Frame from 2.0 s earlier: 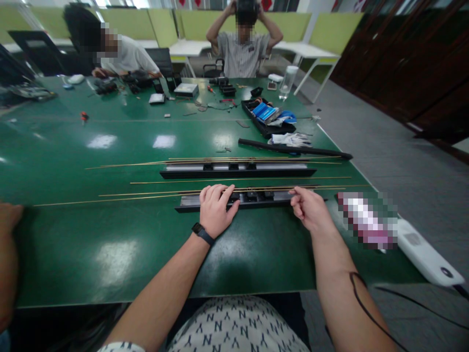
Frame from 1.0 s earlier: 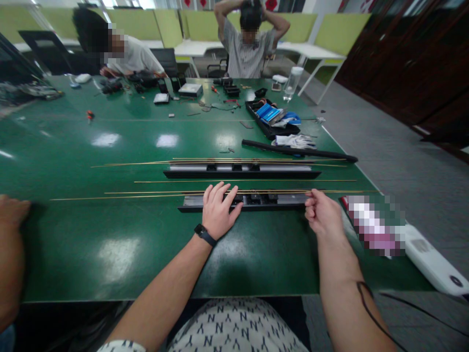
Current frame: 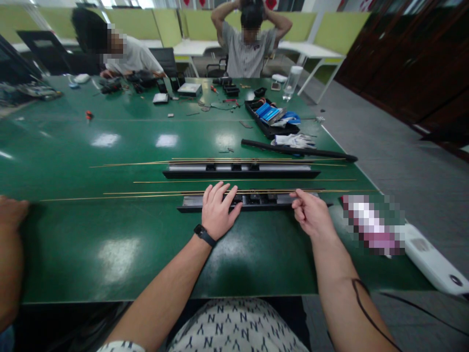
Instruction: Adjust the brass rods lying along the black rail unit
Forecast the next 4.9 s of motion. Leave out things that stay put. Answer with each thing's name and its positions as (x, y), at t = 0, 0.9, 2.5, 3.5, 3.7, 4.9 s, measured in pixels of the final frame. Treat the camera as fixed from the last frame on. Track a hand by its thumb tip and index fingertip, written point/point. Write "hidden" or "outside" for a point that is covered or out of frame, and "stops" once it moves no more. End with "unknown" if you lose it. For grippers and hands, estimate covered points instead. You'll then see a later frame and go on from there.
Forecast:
long thin brass rod: (193, 196) (208, 194) (191, 195) (196, 195) (197, 194) (207, 193)
right hand: (296, 188)/(294, 194) (313, 187)/(311, 194) (295, 188)/(292, 195) unknown

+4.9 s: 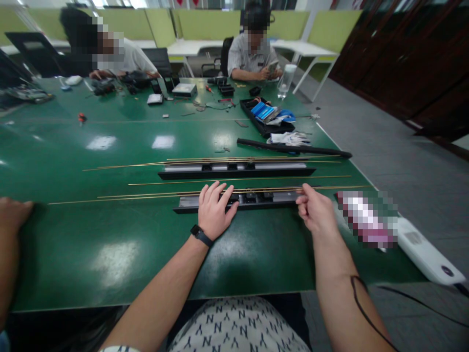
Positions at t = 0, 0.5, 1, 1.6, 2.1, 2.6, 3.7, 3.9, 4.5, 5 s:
long thin brass rod: (203, 194) (209, 193) (215, 194) (230, 193) (237, 192) (239, 193) (244, 192) (246, 192) (231, 193) (226, 193)
right hand: (302, 183)/(301, 191) (298, 184)/(297, 191) (299, 184)/(298, 192) (307, 183)/(305, 191) (303, 184)/(301, 191) (299, 184)/(299, 192) (295, 185)/(293, 192) (300, 185)/(301, 191) (288, 187)/(285, 193) (291, 186)/(288, 192)

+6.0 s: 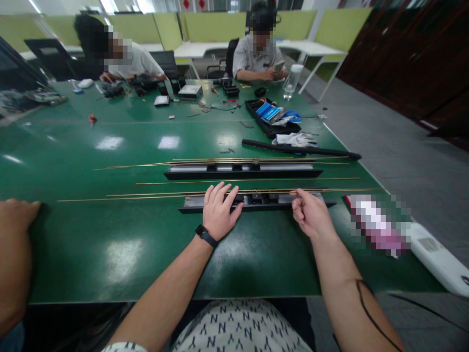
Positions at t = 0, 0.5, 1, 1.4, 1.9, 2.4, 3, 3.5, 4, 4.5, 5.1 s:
long thin brass rod: (212, 195) (199, 196) (196, 196) (192, 196) (193, 196) (193, 196) (194, 195) (197, 196) (205, 195) (211, 195) (219, 195)
right hand: (295, 188)/(292, 193) (292, 188)/(290, 194) (296, 187)/(294, 193) (294, 187)/(292, 194) (296, 186)/(292, 193) (297, 187)/(293, 193) (296, 190)/(294, 194) (307, 187)/(303, 192) stops

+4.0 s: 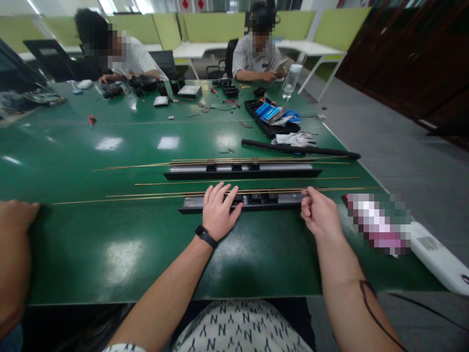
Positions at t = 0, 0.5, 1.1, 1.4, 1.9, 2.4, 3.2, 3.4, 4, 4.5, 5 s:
long thin brass rod: (205, 196) (211, 195) (218, 195) (218, 195) (224, 195) (228, 194) (239, 193) (247, 192) (257, 192) (267, 192) (276, 192)

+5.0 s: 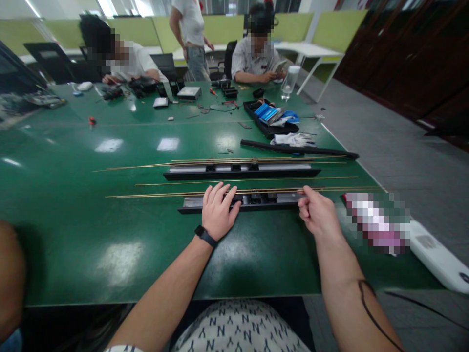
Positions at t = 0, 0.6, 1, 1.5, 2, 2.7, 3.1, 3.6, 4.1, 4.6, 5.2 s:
long thin brass rod: (275, 192) (277, 192) (281, 192) (290, 192) (293, 192) (304, 192) (311, 192) (313, 191) (307, 192) stops

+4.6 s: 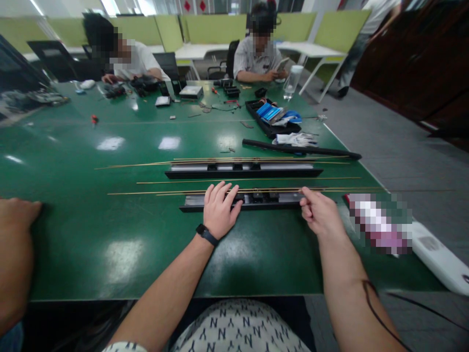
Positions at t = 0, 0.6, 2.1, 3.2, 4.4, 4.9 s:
long thin brass rod: (309, 192) (311, 192) (320, 192) (324, 192) stops
right hand: (301, 186)/(303, 192) (303, 185)/(304, 191) (314, 185)/(318, 193) (321, 185)/(322, 192) stops

